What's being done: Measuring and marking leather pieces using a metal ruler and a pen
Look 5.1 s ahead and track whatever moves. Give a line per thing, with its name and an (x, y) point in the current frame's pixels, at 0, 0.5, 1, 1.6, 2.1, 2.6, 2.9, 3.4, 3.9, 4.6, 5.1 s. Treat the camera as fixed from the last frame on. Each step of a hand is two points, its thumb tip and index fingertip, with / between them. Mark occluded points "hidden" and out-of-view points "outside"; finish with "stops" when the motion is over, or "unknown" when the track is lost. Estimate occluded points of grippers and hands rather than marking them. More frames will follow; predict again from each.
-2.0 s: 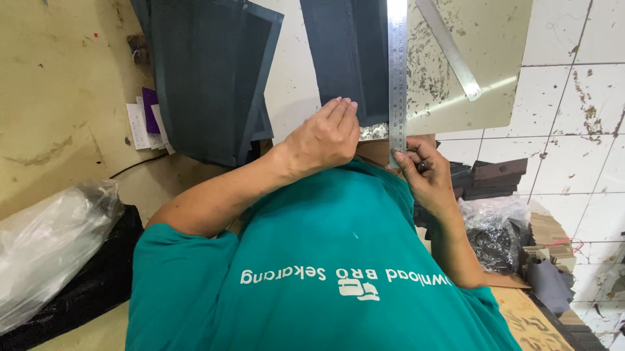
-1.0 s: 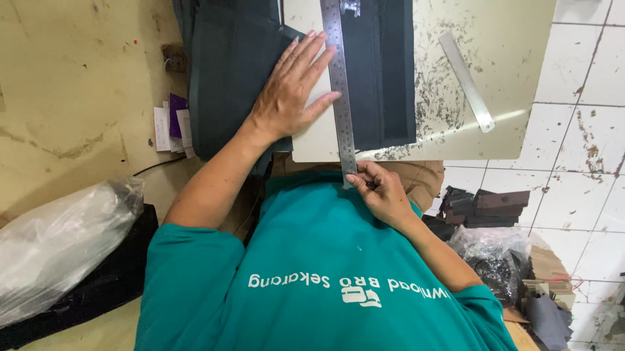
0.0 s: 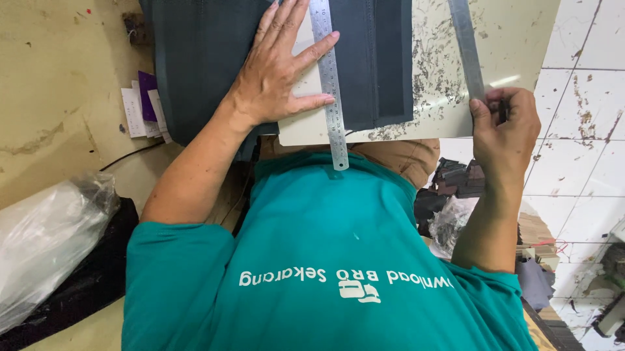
short steel ruler: (469, 54) (420, 122) (432, 121) (441, 118) (441, 128) (442, 134) (437, 130) (439, 131) (435, 129) (421, 131) (407, 125)
black pen: (502, 110) (506, 123) (518, 124) (530, 125) (523, 135) (526, 142) (522, 140) (523, 141) (522, 139) (506, 138) (490, 137)
left hand: (334, 98)/(338, 33) (336, 97)/(338, 33) (362, 117)/(362, 100) (366, 119)/(368, 114) (367, 117)/(369, 115) (368, 132)/(368, 126) (367, 131)/(368, 127) (367, 136)/(371, 128) (365, 135)/(374, 125) (338, 132)/(328, 60) (336, 130)/(320, 43)
right hand: (477, 100)/(493, 98) (470, 105)/(472, 105) (482, 106)/(484, 108) (494, 105)/(494, 104) (483, 122)/(486, 118) (485, 126)/(488, 122) (480, 126)/(484, 121) (483, 128)/(486, 123) (482, 124)/(485, 120) (465, 124)/(467, 119) (450, 122)/(451, 115)

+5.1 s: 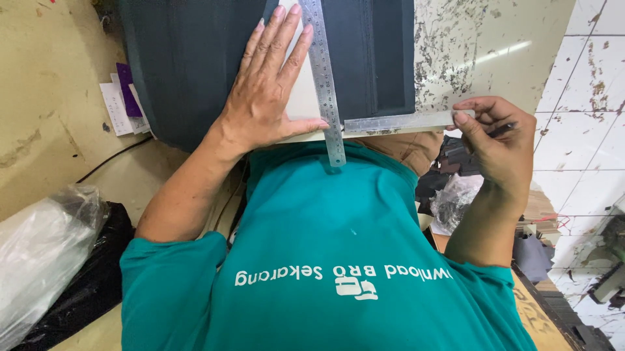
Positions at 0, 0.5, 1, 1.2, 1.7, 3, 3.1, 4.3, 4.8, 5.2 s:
long steel ruler: (323, 66) (324, 67) (323, 67) (324, 67) (324, 66) (318, 32) (320, 30) (321, 25) stops
short steel ruler: (409, 121) (403, 120) (402, 119) (402, 118) (402, 118) outside stops
black pen: (500, 131) (483, 124) (482, 123) (483, 123) (480, 122) outside outside stops
left hand: (332, 126)/(311, 31) (336, 125)/(311, 31) (335, 125)/(311, 32) (334, 125)/(311, 30) (334, 126)/(311, 30) (333, 128)/(319, 28) (334, 128)/(319, 28) (334, 124)/(321, 24) stops
right hand: (456, 114)/(458, 106) (447, 110)/(448, 102) (446, 107)/(447, 100) (446, 108)/(447, 100) (445, 108)/(447, 100) outside outside outside outside outside

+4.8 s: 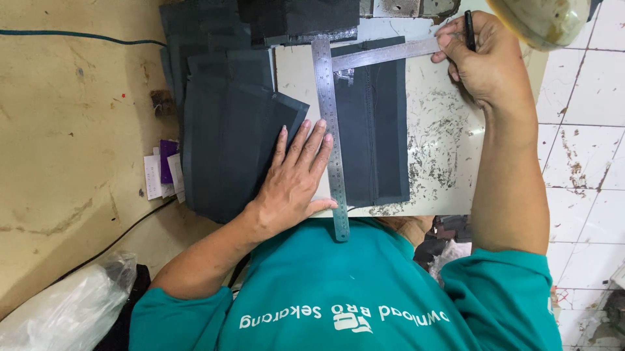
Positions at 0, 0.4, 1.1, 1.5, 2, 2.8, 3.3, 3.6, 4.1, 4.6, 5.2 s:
long steel ruler: (331, 135) (331, 134) (331, 133) (331, 136) (332, 157) (333, 163) (333, 164) (334, 163) (334, 162) (333, 163) (329, 135)
short steel ruler: (390, 54) (390, 54) (389, 55) (388, 65) (411, 202) (392, 213) (392, 212) (392, 212) (393, 211) (393, 213) (454, 170)
black pen: (470, 35) (469, 35) (469, 34) (469, 46) (484, 203) (461, 211) (459, 210) (460, 210) (459, 209) (459, 211) (512, 190)
left hand: (338, 206)/(332, 137) (339, 207)/(332, 136) (339, 207)/(332, 136) (336, 209)/(332, 138) (333, 208)/(329, 136) (336, 209)/(329, 137) (336, 209)/(329, 137) (334, 210)/(329, 137) (335, 209)/(329, 137) (336, 208)/(328, 136) (338, 180)/(326, 137)
right hand: (440, 34)/(445, 35) (440, 34)/(444, 35) (440, 34)/(443, 36) (442, 46)/(446, 40) (455, 189)/(455, 185) (432, 200)/(431, 197) (431, 200)/(431, 195) (432, 200)/(432, 195) (432, 200)/(431, 195) (432, 201)/(430, 195) (487, 173)/(492, 172)

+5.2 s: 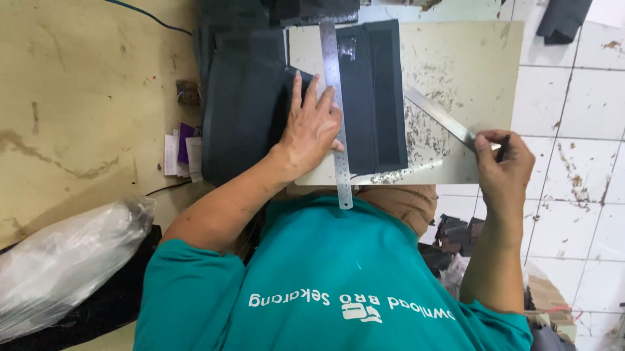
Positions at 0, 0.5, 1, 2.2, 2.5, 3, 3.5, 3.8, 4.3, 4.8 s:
long steel ruler: (336, 109) (337, 112) (338, 113) (341, 128) (337, 128) (315, 130) stops
short steel ruler: (446, 121) (429, 123) (429, 123) (429, 123) (429, 123) (429, 116) (430, 122) (438, 122) stops
black pen: (502, 149) (405, 71) (359, 40) (371, 190) (387, 190) (464, 143) (469, 150) (468, 158) stops
left hand: (344, 151)/(334, 112) (341, 153)/(337, 92) (345, 153)/(340, 88) (346, 150)/(337, 89) (339, 153)/(341, 87) (319, 159)/(327, 98) (319, 159)/(326, 100) (318, 159)/(326, 100) (327, 141)/(327, 100) (344, 119)/(334, 87)
right hand: (479, 136)/(482, 135) (405, 65)/(396, 63) (356, 38)/(355, 35) (370, 192)/(368, 187) (394, 188)/(387, 184) (450, 139)/(461, 129) (450, 150)/(462, 152) (453, 149)/(462, 161) stops

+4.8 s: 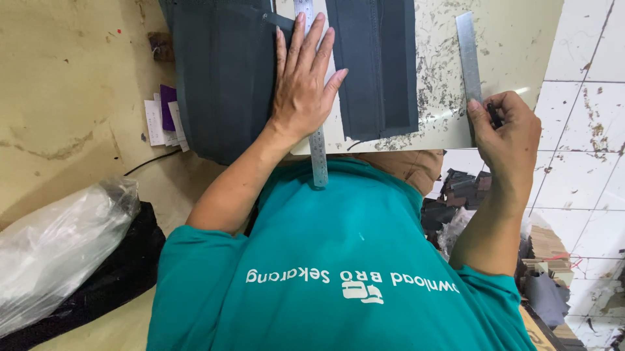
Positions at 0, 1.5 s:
long steel ruler: (311, 83) (311, 70)

